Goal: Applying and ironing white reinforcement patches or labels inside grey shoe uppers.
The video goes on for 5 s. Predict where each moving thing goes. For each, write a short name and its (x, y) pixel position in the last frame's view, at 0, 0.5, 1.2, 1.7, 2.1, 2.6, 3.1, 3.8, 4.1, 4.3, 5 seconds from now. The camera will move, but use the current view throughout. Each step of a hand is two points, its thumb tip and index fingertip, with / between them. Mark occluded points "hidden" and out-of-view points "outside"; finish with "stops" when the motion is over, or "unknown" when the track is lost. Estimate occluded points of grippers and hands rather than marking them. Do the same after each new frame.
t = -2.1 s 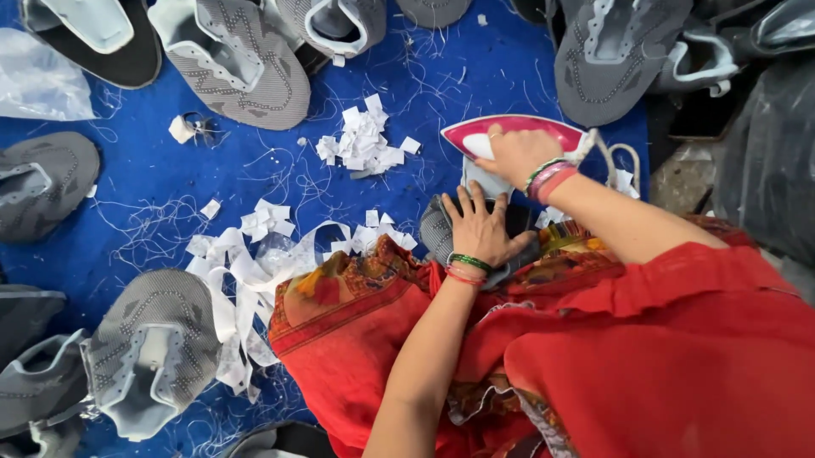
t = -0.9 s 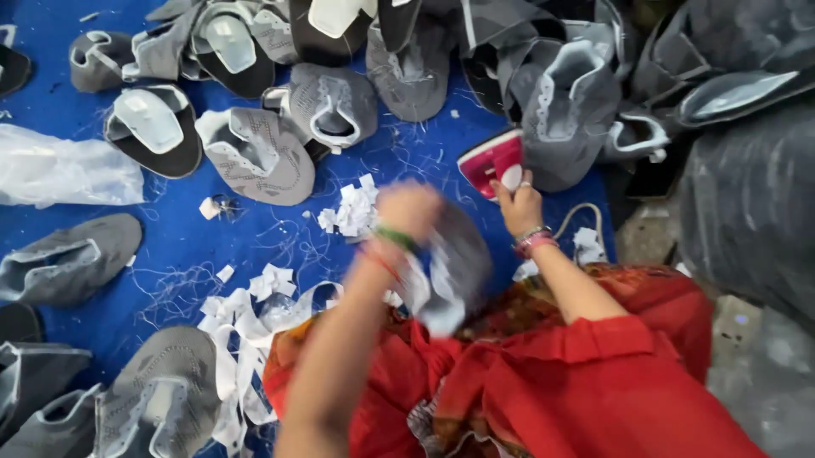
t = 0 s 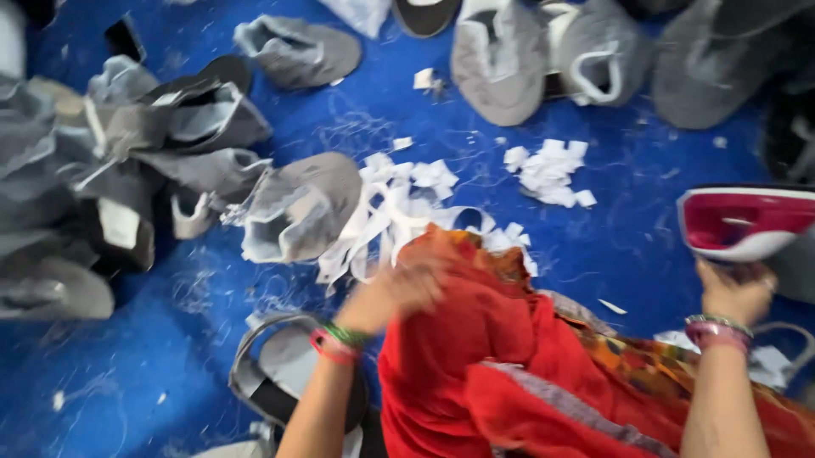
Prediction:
pink and white iron: (745, 223) (752, 214) (752, 214) (752, 214) (752, 214) (752, 214) (752, 214) (752, 214) (752, 214) (752, 214) (696, 252)
grey shoe upper: (301, 207) (310, 202) (647, 249) (626, 293) (601, 283) (605, 282) (598, 282) (599, 290) stops
small white label: hidden hidden hidden hidden hidden (573, 188) (634, 233) (641, 229) (635, 233) (644, 233) hidden
left hand: (424, 295)/(444, 283) (315, 232)/(289, 192) (604, 210)/(606, 187) (633, 250)/(616, 253) (577, 203)/(580, 198) (566, 184)/(567, 180) (624, 211)/(635, 210) (615, 234)/(627, 225) (601, 248)/(626, 231) (603, 252)/(635, 234) (645, 294)/(641, 267)
right hand: (700, 263)/(746, 257) (597, 283)/(613, 264) (667, 273)/(660, 250) (665, 282)/(703, 262) (579, 309)/(581, 277) (581, 289)/(589, 268) (596, 283)/(640, 251) (588, 286)/(634, 237) (598, 284)/(635, 246) (699, 257)/(740, 269) (646, 237)/(682, 233)

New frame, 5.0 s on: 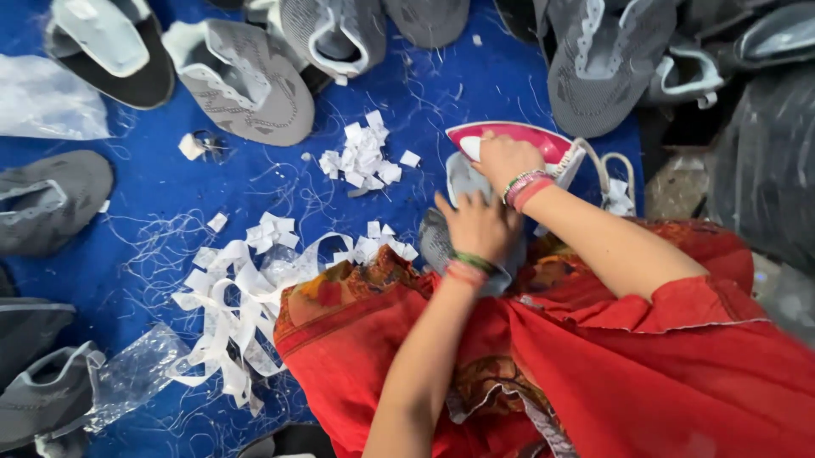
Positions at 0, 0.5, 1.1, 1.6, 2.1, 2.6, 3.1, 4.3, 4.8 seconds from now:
pink and white iron: (512, 146) (502, 157) (510, 132) (493, 155) (488, 92) (531, 130) (556, 134) (556, 127) (556, 127)
grey shoe upper: hidden (161, 339) (161, 339) (161, 339) (161, 339) (161, 339) (161, 339) (414, 189) (471, 218)
left hand: (504, 208)/(487, 186) (528, 253)/(504, 210) (522, 250)/(502, 209) (522, 249)/(502, 207) (513, 241)/(498, 205) outside (503, 404)/(510, 385) (339, 204)/(325, 184) (484, 191)/(467, 198)
right hand: (472, 161)/(493, 138) (467, 166)/(489, 147) (469, 152)/(492, 130) (471, 157)/(496, 137) (466, 108)/(495, 89) (514, 150)/(538, 145) (545, 170)/(565, 146) (496, 203)/(473, 175) (521, 234)/(529, 208)

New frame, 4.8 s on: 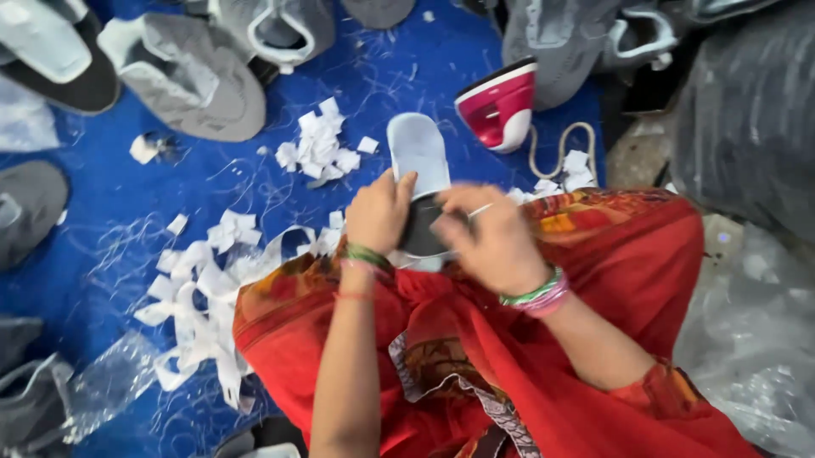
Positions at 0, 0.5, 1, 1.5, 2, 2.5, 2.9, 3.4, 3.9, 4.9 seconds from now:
pink and white iron: (498, 107) (498, 107) (498, 107) (498, 107) (498, 107) (498, 107) (498, 107) (480, 170) (480, 167) (451, 148)
grey shoe upper: (423, 206) (417, 214) (423, 213) (425, 212) (426, 219) (427, 223) (432, 222) stops
small white label: hidden hidden (503, 194) (472, 183) (420, 167) (415, 165) (417, 169) hidden hidden hidden
left hand: (413, 180)/(400, 187) (436, 198)/(419, 182) (442, 209)/(427, 193) (444, 214)/(430, 196) (432, 198)/(423, 188) (423, 188)/(409, 167) (425, 192)/(410, 167) (433, 198)/(417, 172) (434, 200)/(416, 172) (469, 232)/(442, 197)
right hand: (444, 220)/(452, 194) (502, 197)/(493, 193) (507, 190)/(506, 189) (465, 187)/(463, 182) (423, 159)/(425, 156) (422, 161)/(428, 163) (467, 174)/(488, 166) (458, 189)/(483, 152) (442, 184)/(470, 162) (419, 164)/(443, 142)

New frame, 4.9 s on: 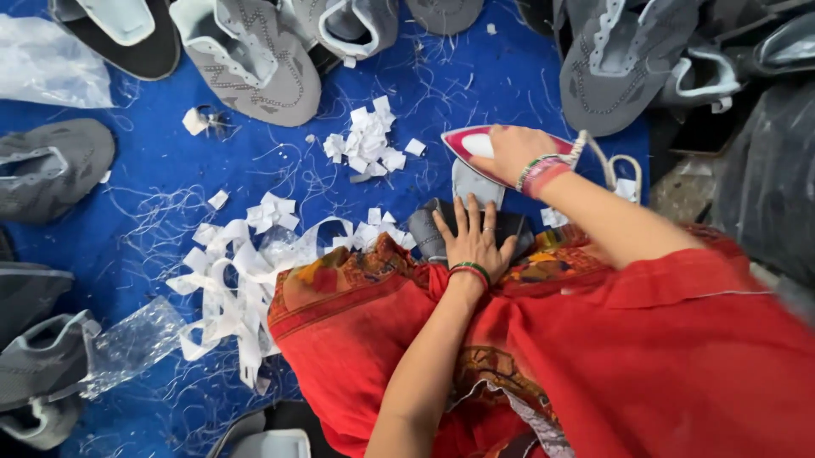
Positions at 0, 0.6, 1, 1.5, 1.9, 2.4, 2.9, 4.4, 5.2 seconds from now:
pink and white iron: (507, 153) (495, 141) (492, 157) (476, 74) (541, 114) (557, 120) (540, 115) stops
grey shoe upper: (271, 434) (271, 434) (271, 434) (271, 434) (271, 434) (271, 434) outside (498, 210) (482, 203)
left hand: (513, 239)/(488, 201) (518, 241)/(486, 200) (523, 245)/(485, 196) (518, 242)/(478, 193) (469, 142)/(454, 142) (626, 330)/(621, 273) outside (494, 187)/(498, 146) (490, 207)/(492, 190)
right hand: (472, 165)/(499, 145) (459, 161)/(486, 133) (461, 159)/(487, 134) (467, 80)/(506, 58) (542, 136)/(567, 117) (540, 164)/(562, 141) (540, 180)/(529, 197) (544, 218)/(549, 200) (557, 191)/(564, 185)

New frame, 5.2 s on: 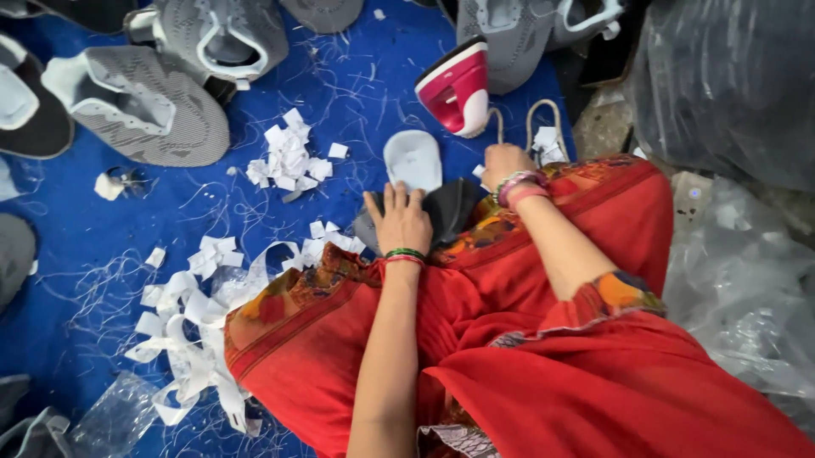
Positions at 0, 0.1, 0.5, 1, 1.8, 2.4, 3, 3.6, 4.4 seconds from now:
pink and white iron: (455, 89) (455, 89) (455, 89) (455, 89) (503, 145) (488, 135) (472, 150) (434, 144) (425, 74)
grey shoe upper: (418, 204) (417, 205) (417, 220) (420, 222) (437, 223) (426, 221) (426, 219) (426, 218) (416, 203)
small white label: (479, 172) (467, 168) (404, 167) (408, 167) (420, 174) (411, 161) hidden hidden hidden
left hand: (417, 209)/(416, 191) (418, 209)/(419, 195) (416, 202)/(409, 178) (420, 187)/(406, 162) (433, 200)/(418, 168) (468, 229)/(423, 194) (468, 226)/(423, 194) (473, 236)/(423, 194) (420, 200)/(407, 193)
right hand: (484, 174)/(489, 167) (472, 172)/(477, 166) (410, 162)/(409, 159) (435, 170)/(447, 161) (460, 187)/(487, 158) (436, 171)/(459, 149) (428, 180)/(449, 158) (396, 160)/(423, 137) (415, 89)/(442, 83)

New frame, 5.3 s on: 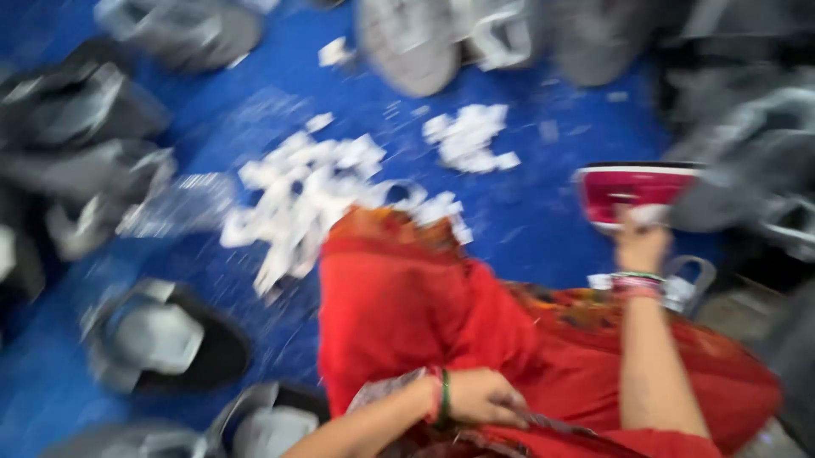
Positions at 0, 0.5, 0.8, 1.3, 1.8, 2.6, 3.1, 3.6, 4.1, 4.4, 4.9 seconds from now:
grey shoe upper: (166, 337) (166, 337) (127, 295) (527, 197) (546, 231) (521, 258) (523, 256) (513, 255) (511, 251) (515, 255) (515, 260)
small white label: hidden hidden hidden hidden hidden (379, 180) (449, 145) (560, 202) (563, 195) (566, 201) (573, 198)
left hand: (519, 427)/(528, 423) (103, 372)/(30, 395) (64, 341)/(49, 329) (477, 147)/(483, 99) (556, 215)/(543, 209) (375, 197)/(375, 182) (465, 159)/(462, 152) (542, 195)/(558, 176) (561, 195)/(566, 189) (563, 194)/(564, 192) (556, 194)/(564, 184)
right hand: (622, 206)/(632, 212) (617, 266)/(615, 261) (578, 273)/(577, 257) (576, 232)/(552, 208) (616, 235)/(607, 215) (513, 272)/(505, 248) (518, 267)/(520, 242) (525, 255)/(563, 223) (526, 252)/(568, 219) (524, 256)/(576, 216) (527, 256)/(577, 204)

